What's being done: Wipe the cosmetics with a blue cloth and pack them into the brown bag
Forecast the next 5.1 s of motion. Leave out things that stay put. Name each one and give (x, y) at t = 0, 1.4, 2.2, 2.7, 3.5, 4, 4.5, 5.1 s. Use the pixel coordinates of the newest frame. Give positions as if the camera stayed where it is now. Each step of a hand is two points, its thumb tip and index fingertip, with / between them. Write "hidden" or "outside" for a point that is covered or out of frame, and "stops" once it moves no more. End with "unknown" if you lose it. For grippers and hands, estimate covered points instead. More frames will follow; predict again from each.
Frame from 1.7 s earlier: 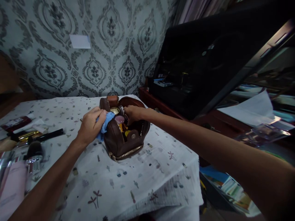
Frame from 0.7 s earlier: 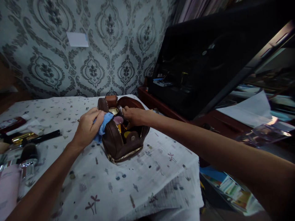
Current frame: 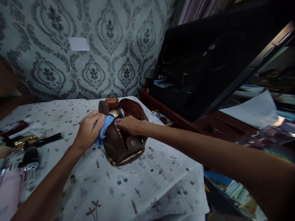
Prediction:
blue cloth: (106, 126) (105, 127) (104, 127) (105, 126) (106, 126) (107, 125) (100, 132) (81, 138)
brown leather cosmetics bag: (124, 134) (124, 134) (125, 132) (125, 132) (125, 129) (129, 129) (127, 127) (126, 129)
left hand: (105, 115)/(101, 127) (104, 116)/(101, 127) (104, 116)/(100, 128) (104, 116)/(103, 126) (105, 116)/(110, 121) (103, 116)/(109, 121) (94, 122)/(100, 117) (82, 137)/(83, 130)
right hand: (122, 128)/(120, 128) (125, 127)/(121, 127) (127, 120)/(126, 115) (124, 118)/(122, 114) (137, 158)/(129, 152) (126, 154)/(128, 148) unknown

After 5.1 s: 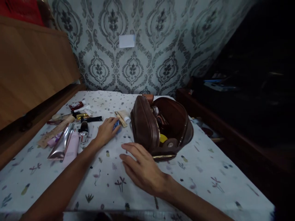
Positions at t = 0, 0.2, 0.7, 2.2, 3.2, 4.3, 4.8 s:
blue cloth: (117, 125) (115, 125) (115, 124) (113, 127) (124, 128) hidden (113, 128)
cream tube with white cap: (124, 117) (124, 117) (124, 117) (124, 117) (124, 117) (124, 113) (118, 115)
left hand: (118, 124)/(119, 119) (117, 126)/(116, 123) (114, 126)/(117, 122) (120, 133)/(126, 129) (124, 128)/(125, 125) (130, 119)/(127, 116) (120, 118)/(117, 112)
right hand: (127, 161)/(121, 157) (114, 152)/(110, 149) (113, 153)/(111, 152) (111, 162)/(110, 162) (111, 161)/(110, 161) (112, 160)/(108, 159) (120, 143)/(120, 131)

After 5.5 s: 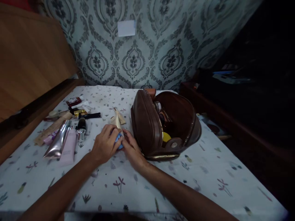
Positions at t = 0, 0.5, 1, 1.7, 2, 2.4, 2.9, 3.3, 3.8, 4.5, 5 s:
blue cloth: (119, 141) (105, 132) (96, 134) (97, 129) (109, 134) (99, 121) (171, 171) (166, 172) stops
cream tube with white cap: (118, 123) (111, 140) (106, 141) (110, 136) (117, 140) (111, 139) (231, 115) (198, 121) (193, 124) (181, 126) (179, 124)
left hand: (121, 136)/(121, 133) (107, 123)/(105, 119) (103, 117)/(100, 118) (107, 120)/(103, 122) (114, 132)/(114, 131) (106, 117)/(105, 115) (167, 166)/(178, 135) (162, 167)/(178, 151) (161, 168)/(175, 153) stops
right hand: (120, 136)/(119, 129) (115, 143)/(110, 136) (109, 156)/(111, 138) (117, 145)/(117, 134) (117, 149)/(117, 135) (118, 157)/(114, 137) (237, 126)/(240, 104) (198, 129)/(198, 117) (193, 124)/(201, 123) (184, 129)/(180, 122) (180, 124)/(175, 119)

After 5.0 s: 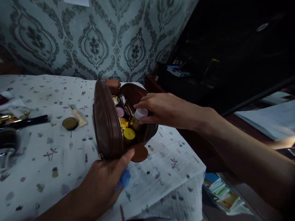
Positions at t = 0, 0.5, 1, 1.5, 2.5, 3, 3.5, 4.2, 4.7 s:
blue cloth: (124, 179) (124, 179) (124, 179) (124, 179) (125, 179) (125, 177) (125, 176) (89, 193) (51, 168)
cream tube with white cap: (138, 118) (140, 117) (138, 119) (137, 119) (135, 118) (132, 120) (129, 123) (130, 122) (130, 121)
left hand: (122, 169)/(134, 151) (114, 176)/(135, 149) (117, 173)/(134, 152) (118, 172)/(134, 152) (118, 174)/(134, 150) (118, 176)/(134, 150) (126, 182)/(132, 148) (89, 182)/(98, 154) (46, 158)/(53, 148)
right hand: (139, 118)/(135, 113) (140, 115)/(136, 105) (141, 115)/(142, 109) (142, 116)/(139, 109) (136, 117)/(134, 111) (135, 115)/(134, 113) (134, 122)/(134, 117) (141, 125)/(137, 116) unknown

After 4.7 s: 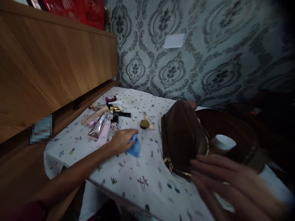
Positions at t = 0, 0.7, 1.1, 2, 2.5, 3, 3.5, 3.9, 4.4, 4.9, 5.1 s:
blue cloth: (134, 146) (113, 142) (116, 136) (93, 124) (133, 155) (131, 151) (135, 150) (140, 142) (126, 124) (141, 140) (134, 131)
small pink and purple patterned tube: (93, 123) (93, 123) (93, 123) (117, 132) (132, 137) (141, 137) (142, 146) (138, 155) (136, 138) (147, 143) (141, 140)
makeup brush with silver handle: (114, 123) (114, 123) (130, 123) (137, 119) stops
metallic pink tube: (98, 126) (98, 126) (100, 125) (108, 127) stops
left hand: (134, 139)/(138, 135) (105, 141)/(111, 131) (108, 133)/(117, 127) (91, 120)/(91, 117) (125, 150)/(135, 144) (131, 150)/(139, 146) (131, 150)/(140, 142) (139, 141)/(142, 137) (131, 123)/(129, 124) (143, 140)/(144, 132) (139, 131)/(139, 133)

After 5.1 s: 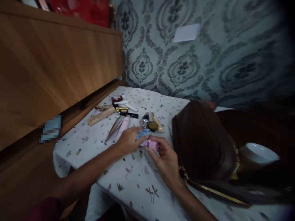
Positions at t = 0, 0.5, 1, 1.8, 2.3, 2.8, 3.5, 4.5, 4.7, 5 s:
blue cloth: (143, 134) (135, 125) (126, 126) (157, 139) outside outside outside (220, 167) (222, 166) (228, 169)
brown leather cosmetics bag: (224, 153) (224, 153) (224, 153) (224, 153) (235, 150) (226, 152) (224, 150) (233, 139) (234, 138) (236, 139)
small pink and purple patterned tube: (150, 144) (142, 140) (144, 136) (201, 145) outside outside (282, 177) outside outside outside
left hand: (149, 134)/(147, 136) (140, 126)/(136, 129) (133, 116)/(135, 121) (173, 134)/(162, 142) (198, 191)/(256, 186) (194, 195)/(257, 211) (196, 195)/(257, 211) (234, 177)/outside (238, 177)/outside (236, 174)/outside
right hand: (147, 146)/(149, 140) (146, 146)/(147, 138) (149, 141)/(151, 140) (235, 169)/(232, 147) unknown

